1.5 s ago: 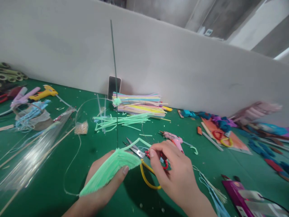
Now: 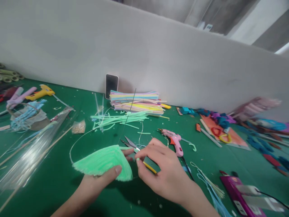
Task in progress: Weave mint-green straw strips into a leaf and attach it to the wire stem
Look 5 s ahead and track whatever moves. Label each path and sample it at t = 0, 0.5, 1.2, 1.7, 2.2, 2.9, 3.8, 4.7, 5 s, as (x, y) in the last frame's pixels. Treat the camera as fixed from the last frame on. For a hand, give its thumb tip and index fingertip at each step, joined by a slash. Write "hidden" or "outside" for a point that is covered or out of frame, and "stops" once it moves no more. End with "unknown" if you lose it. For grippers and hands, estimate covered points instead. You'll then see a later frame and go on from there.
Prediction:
mint-green leaf on wire hoop and stem: (106, 162) (104, 161) (115, 160) (112, 156) (111, 155) (113, 156) (111, 154) (108, 156) (106, 152)
left hand: (122, 163)/(128, 152) (120, 163)/(125, 161) (123, 161)/(125, 167) (120, 155)/(121, 159) (119, 156)/(120, 160) (124, 157)/(124, 159) (125, 156)/(126, 159) (127, 161)/(126, 152) (120, 153)/(122, 145)
right hand: (141, 161)/(136, 163) (157, 141)/(151, 138) (130, 169)/(131, 162) (143, 167)/(141, 167) (130, 182)/(129, 180) (137, 185)/(133, 181) (140, 188)/(136, 186) (131, 158)/(131, 160) (177, 163)/(177, 154)

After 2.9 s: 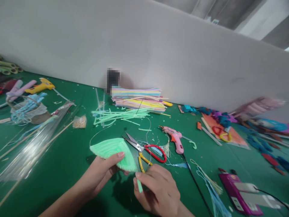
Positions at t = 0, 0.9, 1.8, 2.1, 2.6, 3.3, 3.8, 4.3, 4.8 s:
mint-green leaf on wire hoop and stem: (115, 151) (113, 149) (110, 151) (108, 146) (108, 149) (106, 153) (107, 155) (105, 155) (105, 153)
left hand: (126, 152)/(125, 154) (127, 151)/(127, 154) (129, 156)/(128, 147) (122, 148)/(123, 141) (126, 155)/(123, 143) (128, 151)/(125, 148) (127, 153)/(124, 149) (126, 153)/(124, 150) (127, 152)/(127, 154)
right hand: (139, 180)/(135, 175) (142, 183)/(139, 180) (134, 153)/(133, 156) (181, 159)/(181, 150) (131, 166)/(133, 160) (124, 172)/(128, 167) (126, 168)/(127, 171) (133, 167)/(132, 167) (127, 175)/(131, 169)

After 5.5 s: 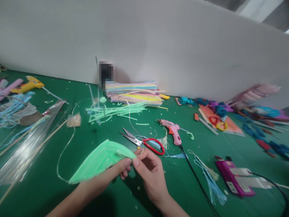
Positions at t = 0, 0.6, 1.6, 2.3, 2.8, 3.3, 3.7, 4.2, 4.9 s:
mint-green leaf on wire hoop and stem: (102, 160) (99, 162) (117, 147) (119, 144) (119, 142) (119, 144) (117, 141) stops
left hand: (131, 157)/(129, 169) (131, 161)/(124, 175) (126, 154)/(128, 163) (125, 151)/(125, 155) (124, 148)/(122, 153) (124, 150)/(122, 158) (121, 145)/(119, 151) (121, 145)/(119, 150) (119, 144)/(115, 149)
right hand: (134, 159)/(138, 165) (133, 170)/(134, 159) (147, 150)/(144, 155) (144, 151)/(142, 157) (143, 151)/(141, 158) (142, 151)/(142, 156) (137, 155)/(137, 156) (140, 150)/(139, 156) (137, 157)/(141, 162)

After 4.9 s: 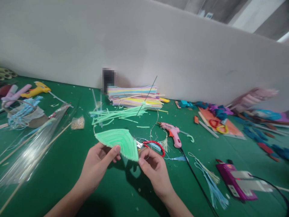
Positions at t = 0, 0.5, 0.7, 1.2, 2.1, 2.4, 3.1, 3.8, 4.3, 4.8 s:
mint-green leaf on wire hoop and stem: (119, 142) (122, 145) (122, 146) (122, 146) (119, 143) (119, 143) (118, 142) (115, 144) (111, 150) (110, 150)
left hand: (121, 145)/(117, 150) (121, 147)/(121, 149) (121, 148)/(121, 151) (121, 149)/(121, 151) (118, 144)/(119, 146) (118, 144)/(118, 146) (117, 143)/(117, 148) (128, 153)/(126, 149) (124, 153)/(125, 153) (123, 153)/(122, 156)
right hand: (138, 158)/(142, 163) (134, 169)/(140, 172) (135, 171)/(140, 174) (135, 170)/(139, 173) (131, 174)/(136, 172) (129, 179)/(138, 179) (133, 167)/(135, 168) (133, 171)/(135, 172) (132, 177)/(136, 175) (133, 176)/(138, 174)

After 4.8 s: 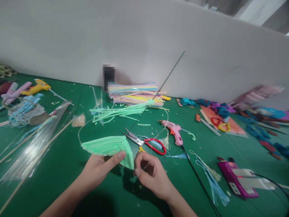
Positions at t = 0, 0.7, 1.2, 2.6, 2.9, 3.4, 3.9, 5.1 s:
mint-green leaf on wire hoop and stem: (111, 147) (111, 144) (112, 145) (111, 144) (112, 145) (110, 143) (111, 144) (103, 137)
left hand: (125, 150)/(123, 154) (125, 148)/(125, 158) (126, 149)/(124, 156) (126, 148)/(123, 158) (127, 149)/(125, 157) (125, 148)/(123, 158) (125, 149)/(123, 156) (119, 142)/(119, 148)
right hand: (134, 173)/(140, 171) (131, 173)/(135, 170) (133, 171)/(138, 170) (130, 166)/(136, 166) (128, 171)/(136, 169) (130, 166)/(133, 166) (127, 172)/(135, 169) (133, 162)/(139, 165)

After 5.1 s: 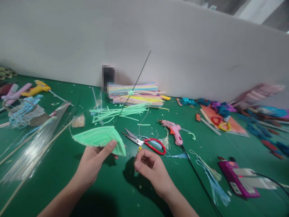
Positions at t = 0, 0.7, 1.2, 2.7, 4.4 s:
mint-green leaf on wire hoop and stem: (102, 137) (107, 143) (112, 144) (111, 147) (95, 138)
scissors with red and yellow handles: (144, 144) (144, 144) (144, 144) (144, 144) (155, 163)
left hand: (117, 142)/(118, 148) (125, 147)/(123, 149) (129, 148)/(126, 150) (126, 149)/(124, 154) (93, 131)/(88, 152)
right hand: (132, 162)/(138, 165) (137, 161)/(139, 149) (134, 161)/(133, 157) (140, 158)/(135, 158) (158, 165)/(155, 152)

